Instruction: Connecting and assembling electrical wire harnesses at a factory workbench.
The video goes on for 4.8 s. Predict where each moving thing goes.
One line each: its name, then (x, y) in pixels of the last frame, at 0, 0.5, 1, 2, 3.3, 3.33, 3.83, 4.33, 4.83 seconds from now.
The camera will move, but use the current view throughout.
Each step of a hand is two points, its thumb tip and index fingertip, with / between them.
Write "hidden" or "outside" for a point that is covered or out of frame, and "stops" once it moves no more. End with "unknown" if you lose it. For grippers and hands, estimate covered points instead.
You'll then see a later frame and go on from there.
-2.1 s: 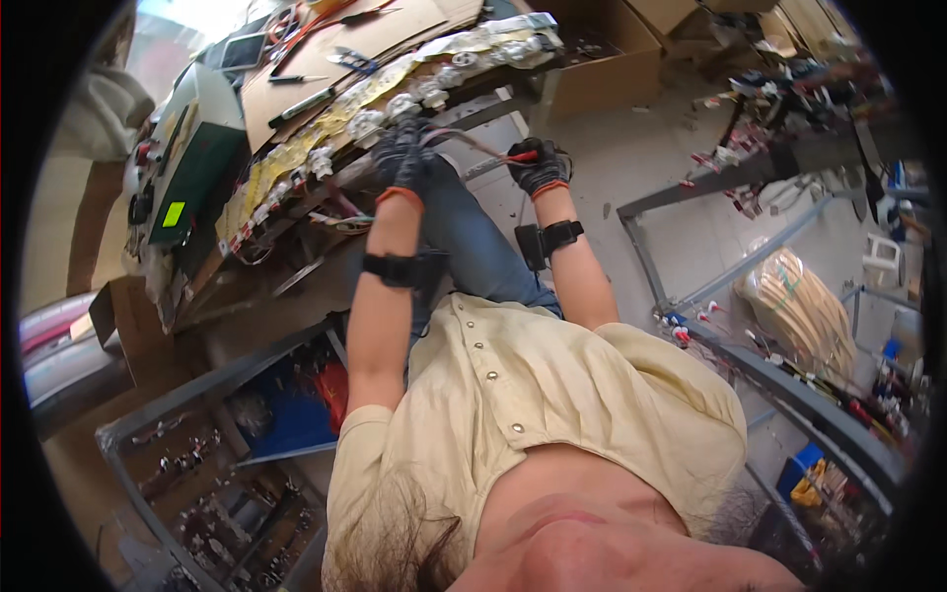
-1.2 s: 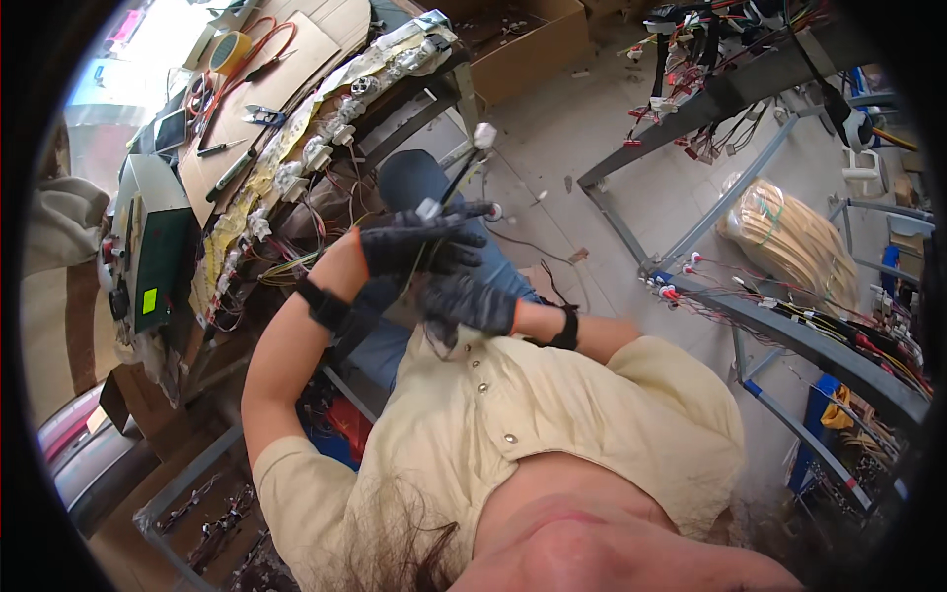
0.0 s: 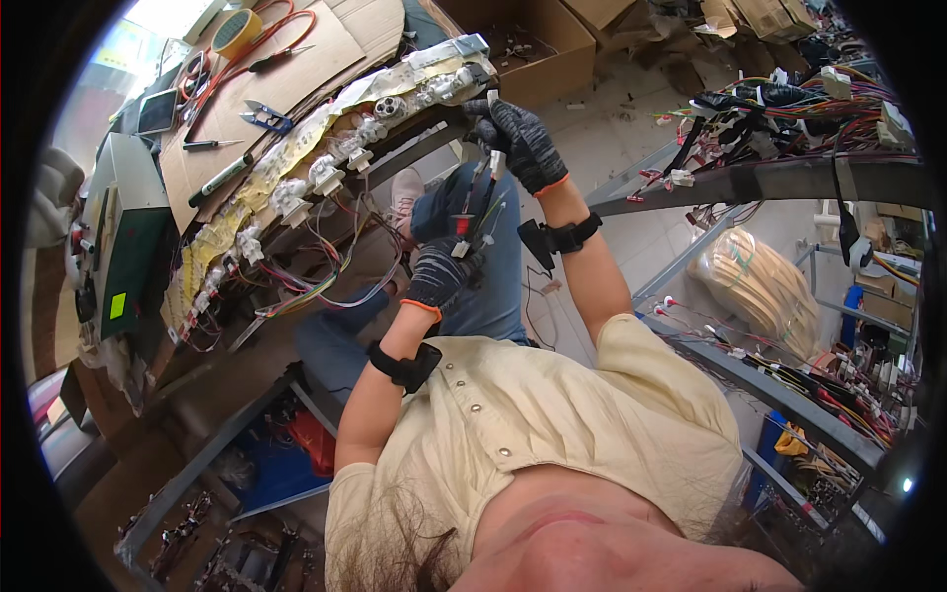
multicolored wire harness with white connectors: (407, 259) (384, 258) (378, 252) (367, 267) (371, 251) (371, 251) (369, 249) (364, 266) (346, 257)
left hand: (482, 252)/(479, 249) (451, 252)/(454, 246) (414, 229)/(427, 225) (408, 238)/(412, 230) (423, 219)/(422, 207) (423, 220)/(422, 207) (413, 228)/(408, 217) (406, 224)/(417, 225) (406, 203)/(399, 180)
right hand: (500, 105)/(477, 108) (488, 105)/(497, 98) (488, 99)/(499, 95) (461, 112)/(445, 122) (436, 117)/(435, 119) (434, 117)/(435, 120) (434, 111)/(435, 118) (455, 141)/(467, 129) (389, 144)/(399, 148)

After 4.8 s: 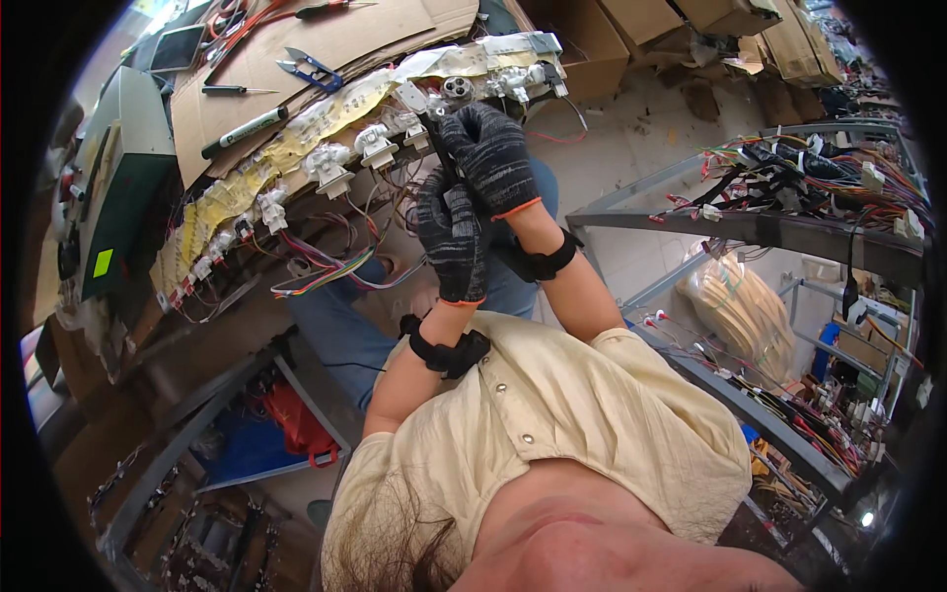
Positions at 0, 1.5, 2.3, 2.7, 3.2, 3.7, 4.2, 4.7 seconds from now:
multicolored wire harness with white connectors: (382, 237) (371, 240) (351, 250) stops
left hand: (457, 190)/(452, 165) (279, 314)/(293, 306) (266, 293)/(276, 289) (217, 290)/(210, 284) (223, 264)/(230, 259) (219, 267)/(229, 263) (214, 272)/(222, 268) (213, 272)/(221, 266)
right hand: (449, 125)/(456, 131) (478, 79)/(472, 64) (489, 89)/(467, 53) (495, 89)/(477, 54) (498, 92)/(477, 56) (501, 96)/(479, 56) (499, 93)/(476, 56) (488, 96)/(476, 57)

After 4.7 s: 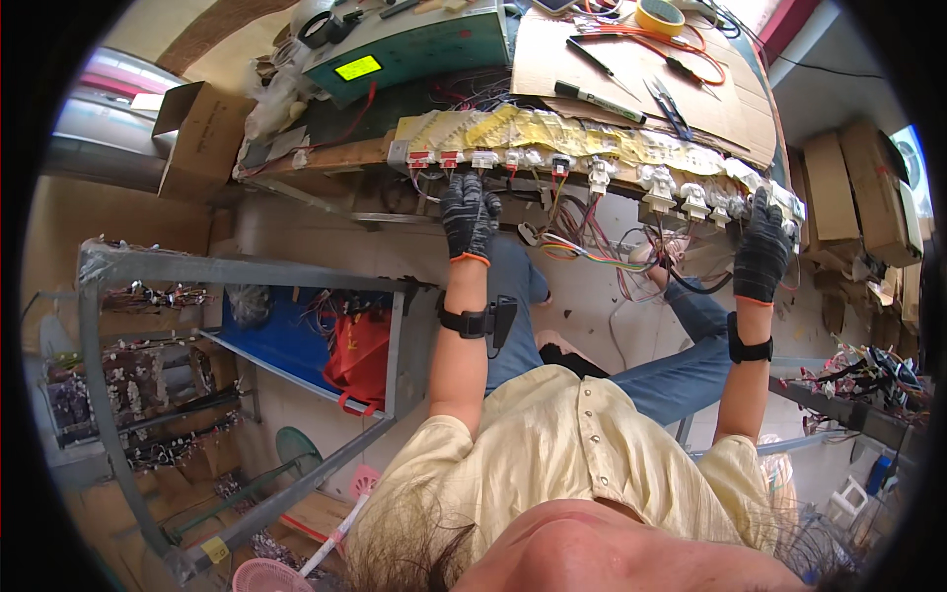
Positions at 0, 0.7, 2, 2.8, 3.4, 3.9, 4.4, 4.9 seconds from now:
multicolored wire harness with white connectors: (610, 258) (608, 256) (609, 257) (619, 262) (585, 247) (587, 235) stops
left hand: (469, 173)/(478, 176) (480, 175)/(489, 174) (481, 172)/(488, 177) (473, 168)/(477, 166) (471, 172)/(478, 174) (482, 171)/(490, 175) (476, 173)/(479, 175) (417, 182)/(417, 178)
right hand: (756, 222)/(763, 191) (762, 223)/(765, 189) (758, 222)/(764, 189) (643, 265)/(660, 246) (591, 229)/(589, 215) (609, 214)/(605, 205) stops

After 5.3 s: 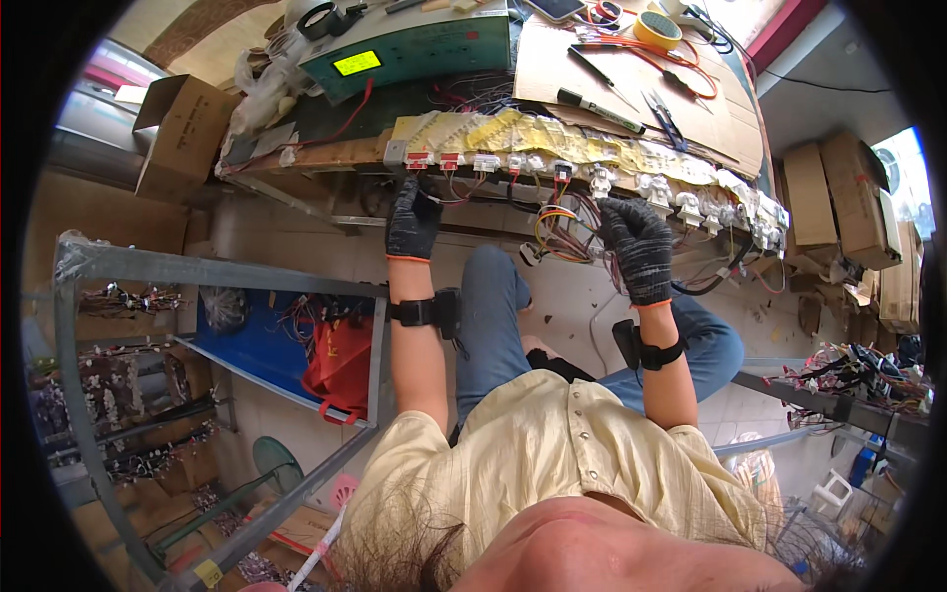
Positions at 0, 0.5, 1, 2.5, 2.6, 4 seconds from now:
left hand: (414, 179)/(417, 169) (407, 173)/(412, 167) (405, 183)/(404, 180) (483, 177)/(491, 184) (484, 176)/(492, 184) (467, 171)/(466, 182)

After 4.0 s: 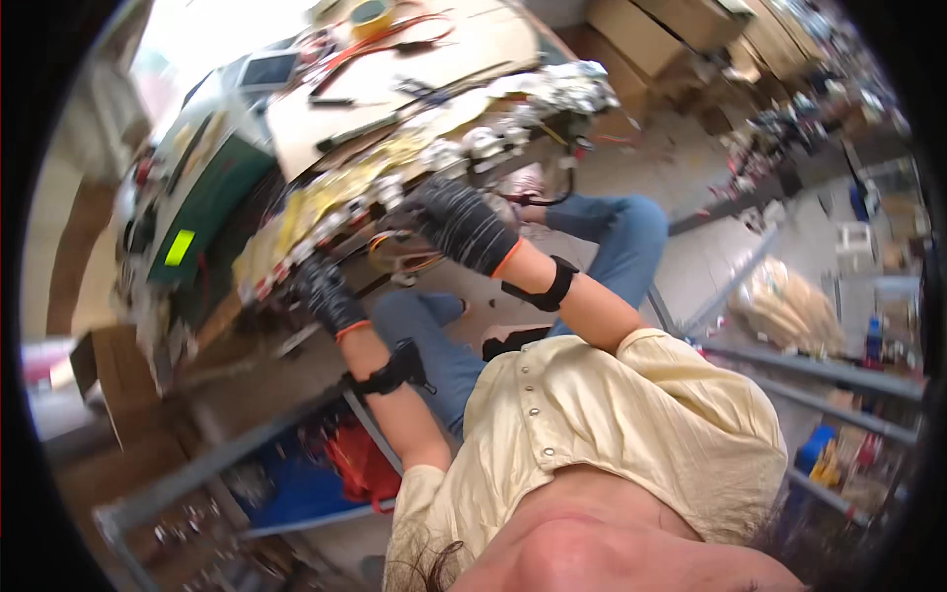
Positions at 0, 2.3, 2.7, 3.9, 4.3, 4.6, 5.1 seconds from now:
multicolored wire harness with white connectors: (422, 241) (395, 246) (443, 227) (439, 234) (407, 253) (472, 322) (559, 399)
black and silver marker pen: (357, 133) (406, 158) (345, 147) (341, 137) stops
left hand: (313, 253)/(320, 260) (368, 239)/(355, 220) (311, 180)/(297, 165) (428, 443)/(414, 428) (401, 348)/(382, 336) (517, 453)/(478, 424) (528, 462)/(501, 428)
right hand: (415, 218)/(418, 204) (374, 195)/(377, 192) (369, 245)/(372, 230) (529, 98)/(538, 81) (606, 63)/(577, 43) (468, 203)/(455, 191) (637, 112)/(646, 101)

